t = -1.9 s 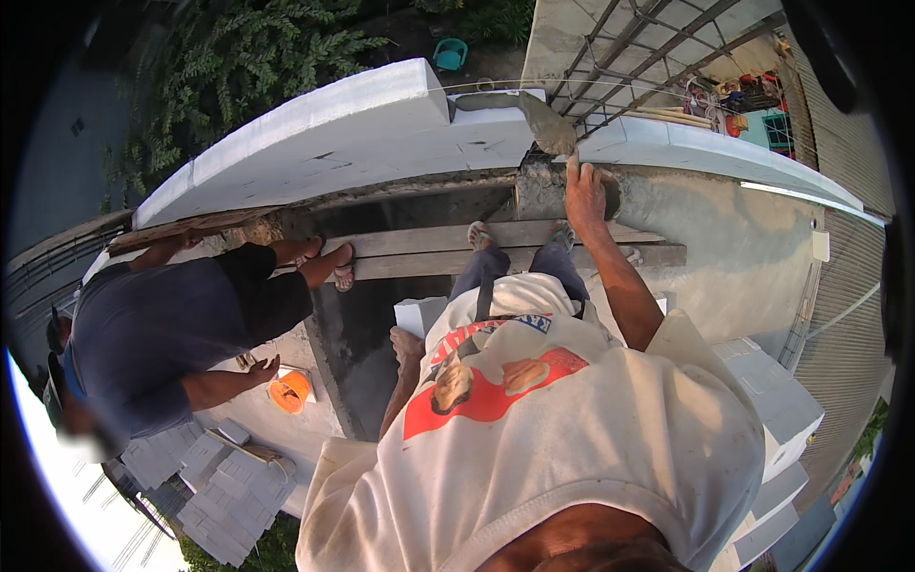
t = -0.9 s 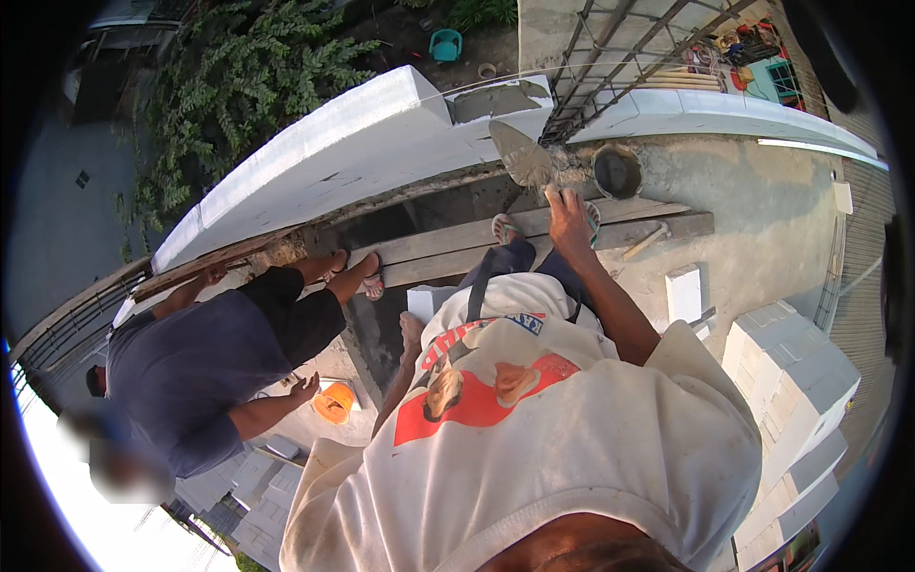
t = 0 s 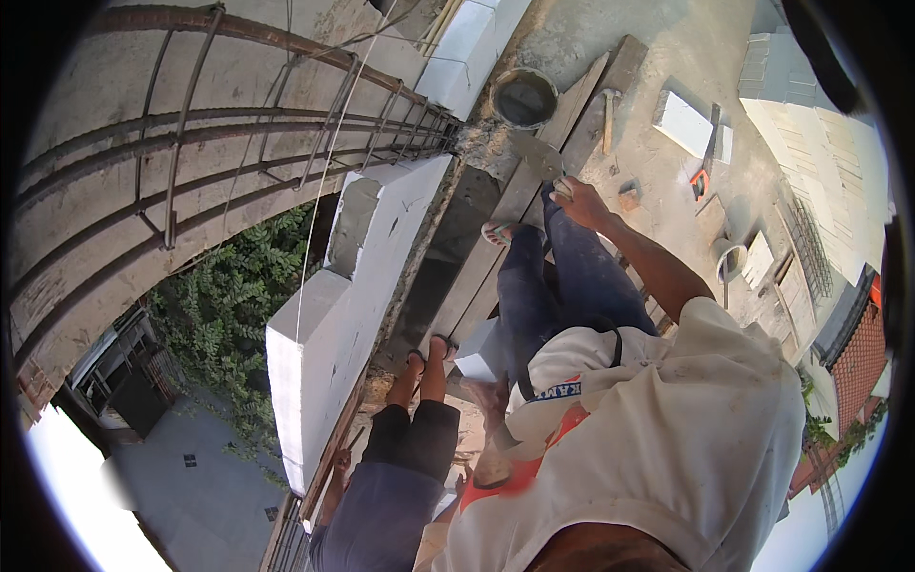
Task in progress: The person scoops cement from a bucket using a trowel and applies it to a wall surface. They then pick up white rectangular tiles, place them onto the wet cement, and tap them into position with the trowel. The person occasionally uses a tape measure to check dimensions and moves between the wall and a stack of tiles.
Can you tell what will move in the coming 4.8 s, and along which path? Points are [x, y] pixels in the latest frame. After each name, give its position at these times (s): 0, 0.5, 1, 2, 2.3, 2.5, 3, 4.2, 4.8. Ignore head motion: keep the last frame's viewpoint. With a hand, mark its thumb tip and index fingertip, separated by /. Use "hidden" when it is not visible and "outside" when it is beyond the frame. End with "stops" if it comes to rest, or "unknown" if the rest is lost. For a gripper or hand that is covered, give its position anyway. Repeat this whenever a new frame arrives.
steel trowel with wooden handle: [542, 159] [536, 114] [519, 134] [515, 155] [421, 215] [389, 228] [389, 272] [510, 108] [510, 108]
white lightweight concrete block: [482, 352] [514, 275] [524, 263] [464, 338] [458, 342] [455, 348] [453, 357] [458, 301] [257, 453]
left hand: [423, 358]/[407, 347] [488, 254]/[485, 232] [504, 200]/[476, 228] [468, 344]/[432, 345] [471, 357]/[439, 358] [471, 361]/[439, 359] [472, 366]/[440, 361] [481, 347]/[416, 333] [287, 487]/[202, 460]
right hand: [556, 198]/[561, 182] [541, 125]/[542, 121] [533, 140]/[532, 135] [542, 182]/[546, 168] [447, 290]/[456, 277] [407, 297]/[416, 284] [412, 362]/[406, 340] [530, 222]/[520, 200] [349, 249]/[314, 210]

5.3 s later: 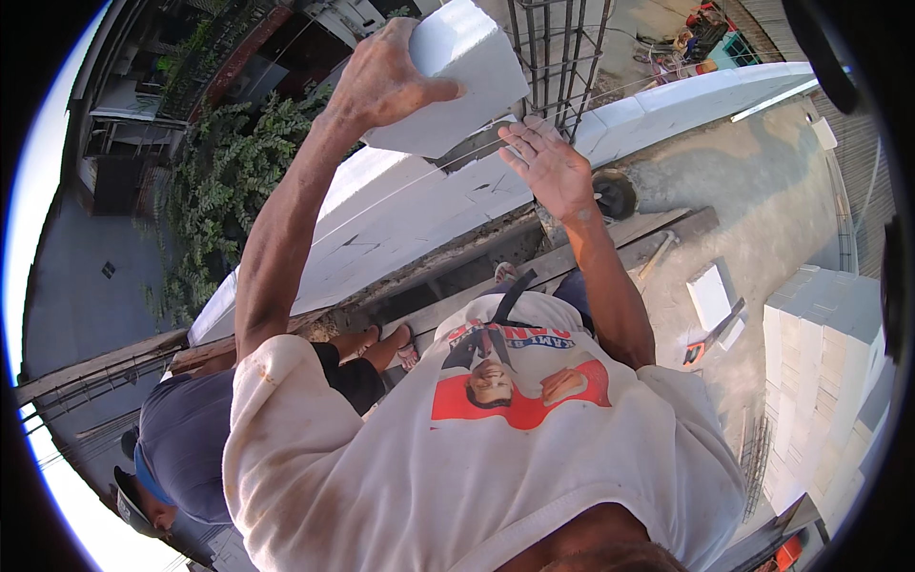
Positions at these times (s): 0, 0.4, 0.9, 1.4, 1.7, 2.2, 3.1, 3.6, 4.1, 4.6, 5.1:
white lightweight concrete block: [457, 80] [471, 89] [479, 104] [484, 115] [487, 116] [482, 114] hidden hidden [471, 118] stops
claw hammer with wooden handle: [658, 255] [658, 255] [658, 255] [658, 255] [658, 255] [658, 255] [658, 255] [667, 248] [642, 244] [558, 138] [506, 90]
left hand: [454, 95]/[421, 34] [464, 115]/[432, 57] [480, 124]/[453, 72] [485, 135]/[464, 87] [484, 136]/[463, 86] [477, 139]/[453, 82] [511, 316]/[481, 282] [516, 318]/[485, 286] [536, 243]/[533, 240] [430, 111]/[427, 105] [442, 111]/[440, 117]
right hand: [557, 135]/[527, 120] [540, 120]/[518, 111] [518, 131]/[521, 117] [508, 155]/[526, 125] [508, 158]/[526, 125] [509, 173]/[524, 145] [625, 283]/[639, 288] [649, 263]/[653, 266] [630, 260]/[630, 262] [561, 186]/[573, 143] [515, 132]/[509, 90]

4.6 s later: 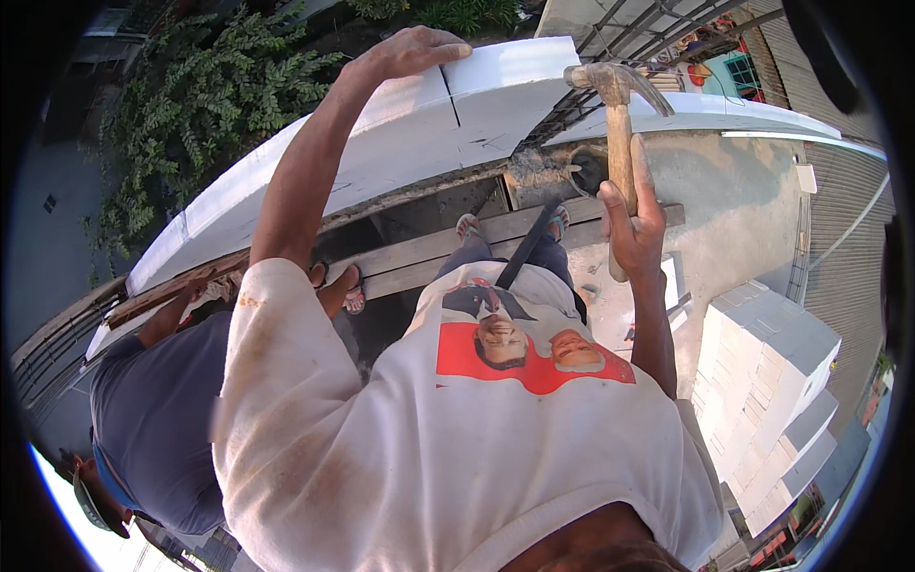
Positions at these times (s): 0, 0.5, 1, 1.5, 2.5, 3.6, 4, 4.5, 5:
claw hammer with wooden handle: [619, 136] [592, 71] [571, 70] [551, 83] [533, 195] [580, 164] [581, 153] [587, 166] [582, 233]
left hand: [471, 53]/[460, 44] [487, 59]/[472, 61] [486, 59]/[471, 61] [486, 56]/[472, 57] [481, 103]/[517, 39] [474, 97]/[515, 38] [473, 97]/[513, 38] [471, 105]/[513, 38] [482, 263]/[488, 234]
right hand: [611, 186]/[632, 147] [589, 119]/[599, 75] [573, 118]/[578, 74] [562, 132]/[562, 81] [536, 192]/[530, 193] [576, 150]/[582, 147] [573, 151]/[579, 141] [578, 174]/[596, 157] [576, 238]/[575, 237]

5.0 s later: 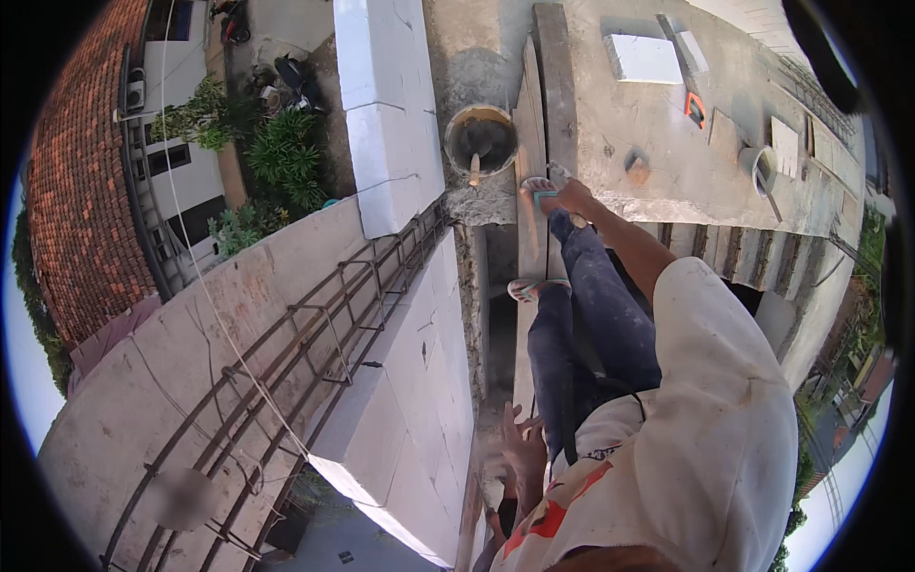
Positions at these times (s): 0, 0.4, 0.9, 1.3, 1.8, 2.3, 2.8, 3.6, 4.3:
steel trowel with wooden handle: [479, 154] [479, 154] [484, 145] [508, 121] [523, 181] [547, 326] [519, 375] [410, 186] [395, 163]
claw hammer with wooden handle: [558, 186] [559, 115] stops
round cement bucket: [480, 142] [480, 142] [480, 142] [482, 132] [500, 198] [500, 344] [482, 408] [510, 296] [534, 276]
left hand: [535, 421]/[511, 404] [580, 365]/[534, 360] [542, 255]/[528, 257] [481, 168]/[488, 166] [470, 212]/[483, 228] [457, 339]/[476, 340] [447, 409]/[463, 395] [505, 348]/[508, 322] [531, 337]/[533, 315]
right hand: [561, 202]/[560, 197] [567, 148]/[563, 128] [475, 154]/[481, 160] [537, 140]/[545, 135] [557, 189]/[555, 181] [593, 316]/[583, 298] [573, 370]/[580, 352] [475, 163]/[456, 156] [452, 139]/[427, 136]

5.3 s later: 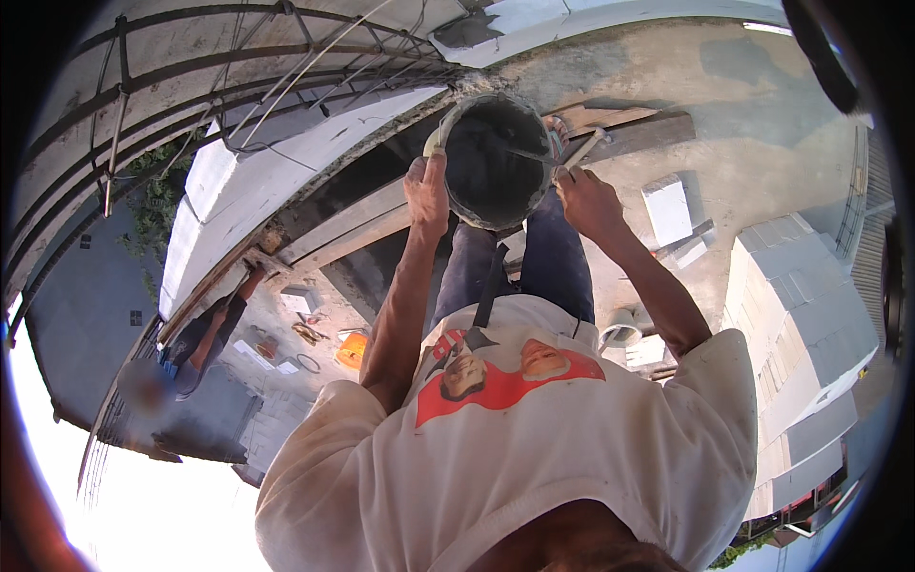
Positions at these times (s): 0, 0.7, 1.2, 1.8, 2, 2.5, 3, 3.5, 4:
steel trowel with wooden handle: [535, 154] [535, 162] [529, 25] [607, 32] [575, 57] [557, 26] [617, 86] [574, 134] [587, 98]
round cement bucket: [495, 160] [519, 122] [491, 161] [506, 169] [511, 164] [513, 158] [528, 131] [566, 95] [544, 105]
left hand: [444, 162]/[441, 169] [454, 114]/[463, 132] [436, 165]/[448, 161] [447, 179]/[459, 172] [455, 176]/[466, 171] [460, 166]/[469, 161] [477, 136]/[480, 139] [526, 77]/[523, 96] [486, 101]/[498, 104]
right hand: [566, 192]/[566, 173] [577, 192]/[582, 181] [588, 51]/[572, 25] [642, 71]/[635, 51] [608, 103]/[605, 81] [602, 65]/[593, 32] [629, 133]/[632, 113] [598, 170]/[602, 162] [624, 141]/[625, 134]

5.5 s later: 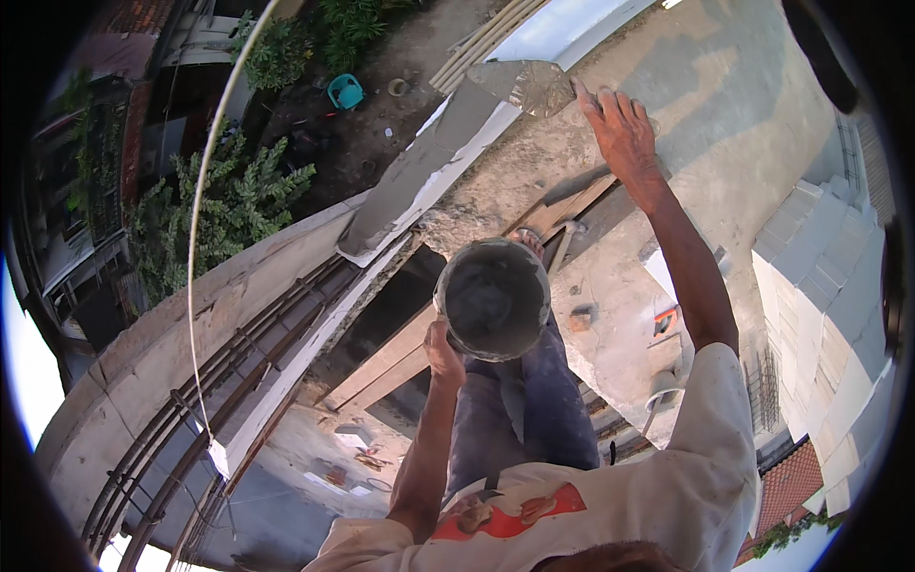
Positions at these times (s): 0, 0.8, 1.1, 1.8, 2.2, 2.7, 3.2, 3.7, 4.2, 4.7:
steel trowel with wooden handle: [535, 87] [577, 231] [543, 245] [535, 253] [578, 114] [605, 66] [540, 214] [523, 209] [523, 209] hidden
round cement bucket: [493, 299] [505, 257] [522, 227] [547, 211] [513, 237] [513, 250] [517, 192] [511, 192] [511, 192] hidden
left hand: [439, 325]/[453, 318] [454, 264]/[464, 260] [473, 225]/[476, 232] [505, 193]/[497, 216] [462, 233]/[466, 254] [463, 246]/[474, 258] [482, 194]/[485, 193] [471, 268]/[464, 268] [529, 343]/[517, 325] [620, 261]/[604, 240]
right hand: [603, 115]/[577, 83] [573, 276]/[583, 259] [564, 281]/[570, 266] [578, 279]/[583, 272] [622, 170]/[624, 142] [646, 115]/[645, 86] [535, 235]/[535, 242] [517, 312]/[530, 299] [580, 397]/[587, 370] [622, 361]/[624, 355]

